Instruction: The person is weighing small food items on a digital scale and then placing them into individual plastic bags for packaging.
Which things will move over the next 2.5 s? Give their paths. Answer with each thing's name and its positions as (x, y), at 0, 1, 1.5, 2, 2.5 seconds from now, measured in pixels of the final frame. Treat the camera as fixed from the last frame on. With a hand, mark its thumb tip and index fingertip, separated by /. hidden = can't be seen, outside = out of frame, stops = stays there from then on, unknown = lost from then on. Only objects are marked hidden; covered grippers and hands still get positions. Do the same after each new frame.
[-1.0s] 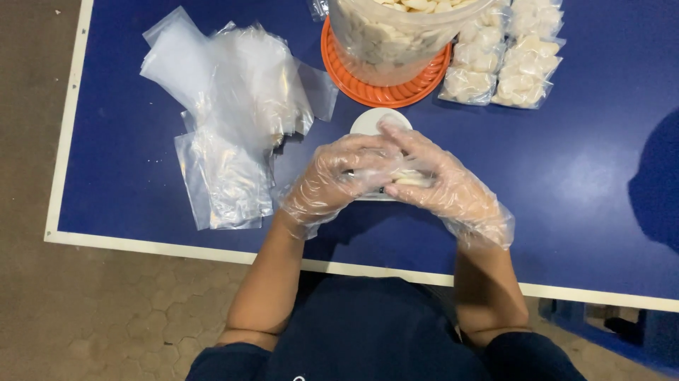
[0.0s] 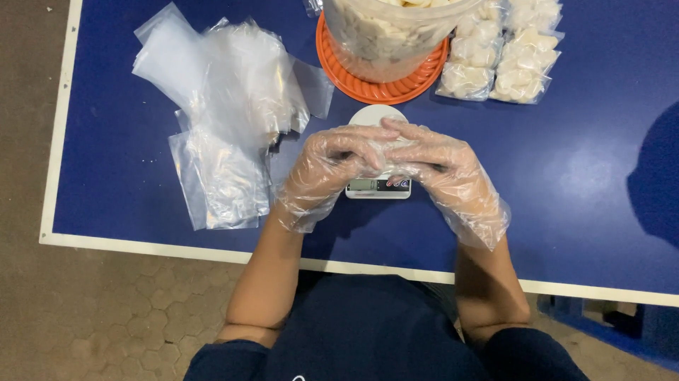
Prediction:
small clear plastic bag of pale food slices: (395, 161) (389, 166) (397, 155) (409, 147) (464, 108)
left hand: (385, 161)/(379, 166) (383, 168)/(380, 156) (400, 167)/(399, 141) (397, 147)/(392, 131) (334, 134)/(333, 126)
right hand: (393, 168)/(388, 155) (390, 172)/(385, 160) (391, 167)/(394, 141) (404, 158)/(418, 124) (467, 105)/(481, 94)

